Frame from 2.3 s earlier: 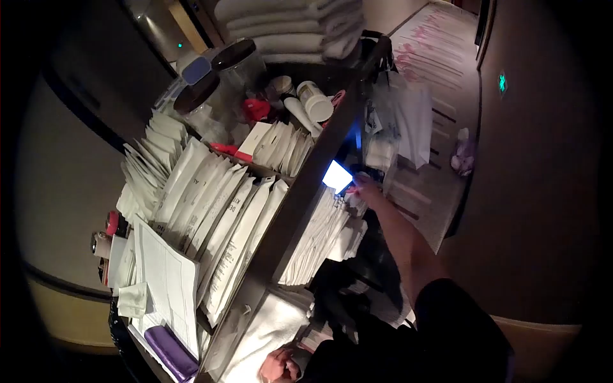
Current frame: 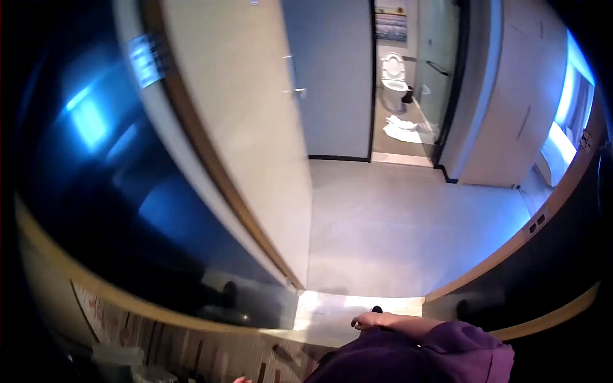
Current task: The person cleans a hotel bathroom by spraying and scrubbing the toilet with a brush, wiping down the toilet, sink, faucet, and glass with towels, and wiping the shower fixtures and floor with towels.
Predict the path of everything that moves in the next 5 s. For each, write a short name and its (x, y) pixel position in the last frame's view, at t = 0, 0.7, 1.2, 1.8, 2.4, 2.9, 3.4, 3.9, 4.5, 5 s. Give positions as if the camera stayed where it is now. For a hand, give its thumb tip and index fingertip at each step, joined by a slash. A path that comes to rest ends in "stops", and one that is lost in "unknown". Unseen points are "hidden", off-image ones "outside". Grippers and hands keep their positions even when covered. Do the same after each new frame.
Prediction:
spray bottle with green liquid: hidden hidden hidden hidden (363, 45) (332, 66) (340, 47) (380, 56) (391, 67) (400, 77)

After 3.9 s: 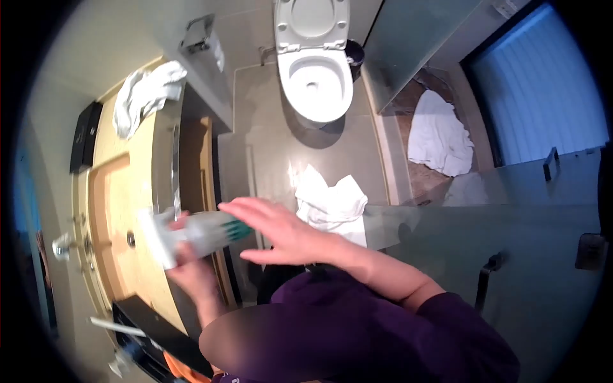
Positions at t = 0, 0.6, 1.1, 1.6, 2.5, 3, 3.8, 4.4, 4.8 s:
spray bottle with green liquid: (201, 233) (293, 122) (333, 119) (344, 104) (345, 108) (340, 109) (103, 310) (128, 373) (123, 362)
orange cloth: (182, 370) (182, 370) (182, 370) (182, 370) (182, 370) (182, 370) (182, 370) (198, 382) (185, 375)
left hand: (178, 243)/(167, 226) (224, 152)/(225, 143) (223, 147)/(225, 145) (258, 134)/(257, 131) (245, 177)/(241, 174) (198, 241)/(201, 238) outside (170, 362)/(163, 365) (134, 332)/(140, 332)
right hand: (250, 246)/(232, 200) (303, 86)/(304, 86) (318, 85)/(328, 87) (329, 72)/(339, 76) (329, 74)/(339, 75) (324, 72)/(335, 75) (63, 278)/(63, 274) (126, 380)/(113, 376) (102, 308)/(101, 309)

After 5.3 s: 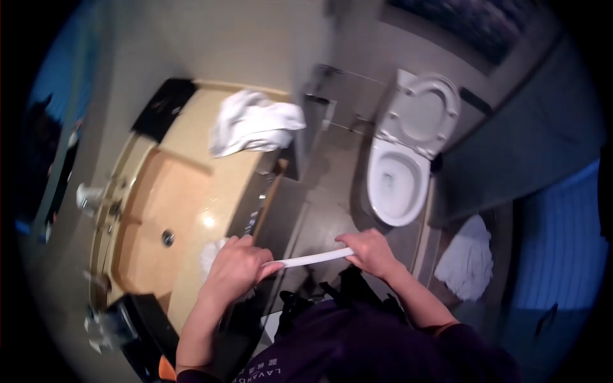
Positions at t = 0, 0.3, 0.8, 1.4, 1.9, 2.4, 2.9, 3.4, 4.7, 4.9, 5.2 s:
white toilet brush: (292, 261) (401, 209) (416, 186) (403, 162) (400, 190) (393, 182) (406, 163) (419, 189) (413, 184) (414, 184) (413, 148)
left hand: (278, 264)/(266, 260) (343, 202)/(341, 199) (360, 243)/(348, 236) (413, 249)/(392, 252) (428, 265)/(407, 267) (424, 271)/(405, 268) (424, 268)/(406, 267) (419, 274)/(402, 272) (427, 271)/(411, 272) (432, 271)/(417, 272) (433, 273)/(418, 273)
right hand: (345, 257)/(341, 238) (422, 242)/(422, 235) (425, 206)/(425, 204) (415, 171)/(412, 169) (415, 202)/(411, 200) (401, 197)/(401, 192) (428, 173)/(418, 166) (443, 188)/(433, 188) (431, 199)/(426, 193) (431, 191)/(425, 187) (431, 163)/(424, 155)

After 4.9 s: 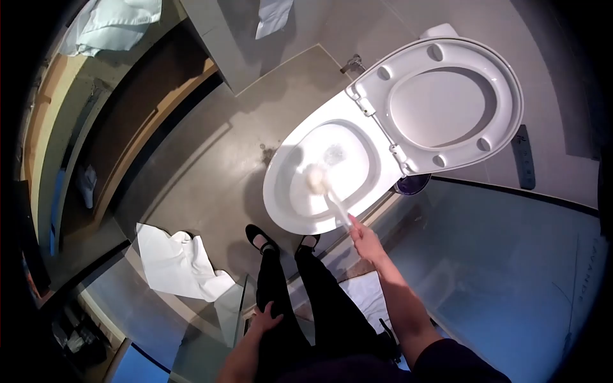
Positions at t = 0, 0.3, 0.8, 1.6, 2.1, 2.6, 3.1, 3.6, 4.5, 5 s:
white toilet brush: (331, 199) (376, 142) (313, 256) (283, 236) (337, 154) (371, 213) (386, 188) (403, 172) (402, 180) (398, 165)
left hand: (283, 317)/(270, 300) (282, 320)/(270, 303) (278, 320)/(267, 303) (280, 321)/(269, 304) (280, 320)/(269, 305) (278, 318)/(268, 304) (274, 319)/(265, 304) (267, 314)/(262, 302) (268, 308)/(263, 299) (488, 68)/(470, 46)
right hand: (353, 228)/(353, 214) (391, 185)/(390, 167) (332, 291)/(331, 275) (316, 278)/(308, 261) (352, 166)/(349, 180) (409, 242)/(391, 226) (409, 219)/(402, 201) (384, 230)/(398, 213) (415, 231)/(411, 209) (399, 210)/(403, 191)

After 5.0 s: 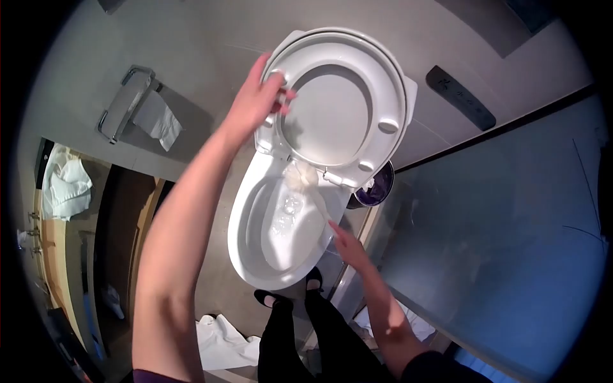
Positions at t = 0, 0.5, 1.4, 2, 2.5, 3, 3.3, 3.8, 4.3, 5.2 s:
white toilet brush: (315, 199) (382, 194) (382, 233) (248, 268) (302, 203) (277, 269) (178, 262) hidden hidden hidden
white toilet lid: (327, 113) (289, 197) (322, 138) (322, 114) stops
white toilet seat: (327, 115) (289, 216) (282, 227) stops
left hand: (283, 70)/(271, 58) (244, 186)/(230, 159) (279, 98)/(277, 85) (254, 366)/(253, 362) (248, 355)/(252, 351) (243, 382)/(246, 380) (214, 368)/(219, 366) outside/(123, 381) unknown
right hand: (337, 240)/(333, 221) (401, 240)/(399, 223) (386, 274)/(390, 257) (285, 300)/(274, 286) (337, 238)/(329, 225) (293, 273)/(289, 269) (210, 308)/(202, 282) unknown

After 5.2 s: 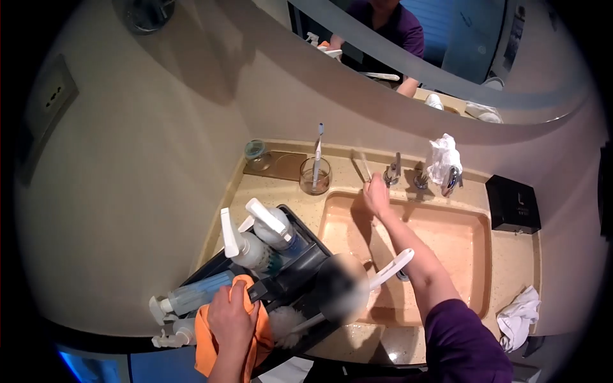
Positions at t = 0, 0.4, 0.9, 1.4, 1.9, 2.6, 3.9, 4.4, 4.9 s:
orange cloth: (235, 330) (251, 319) (356, 328) stops
clear drinking glass: (315, 175) (322, 181) (420, 236) (425, 233) (436, 230) (437, 233) hidden hidden (522, 346)
white toothbrush with blue bristles: (318, 155) (315, 160) (428, 222) (438, 225) (446, 222) (445, 220) hidden hidden hidden
beige toothbrush: (365, 166) (311, 194) (408, 245) (416, 245) (446, 130) (497, 326) hidden hidden hidden
crumpled white tissue: (443, 158) (443, 158) (443, 158) (443, 158) (441, 162) (470, 333) outside hidden hidden
white hand towel: (518, 318) (518, 318) (518, 318) (518, 318) (518, 318) (518, 318) (518, 318) (515, 321) (490, 381)
chrome faucet handle: (394, 170) (394, 170) (394, 170) (394, 170) (391, 171) (381, 167) stops
left hand: (256, 304)/(243, 286) (252, 284)/(239, 266) (345, 268)/(349, 251) (389, 167)/(380, 158) (393, 171)/(395, 157) (443, 228)/(436, 224) unknown
right hand: (364, 182)/(367, 177) (338, 196)/(336, 190) (425, 254)/(426, 250) (431, 247)/(429, 239) (457, 152)/(457, 142) (484, 334)/(478, 330) outside unknown

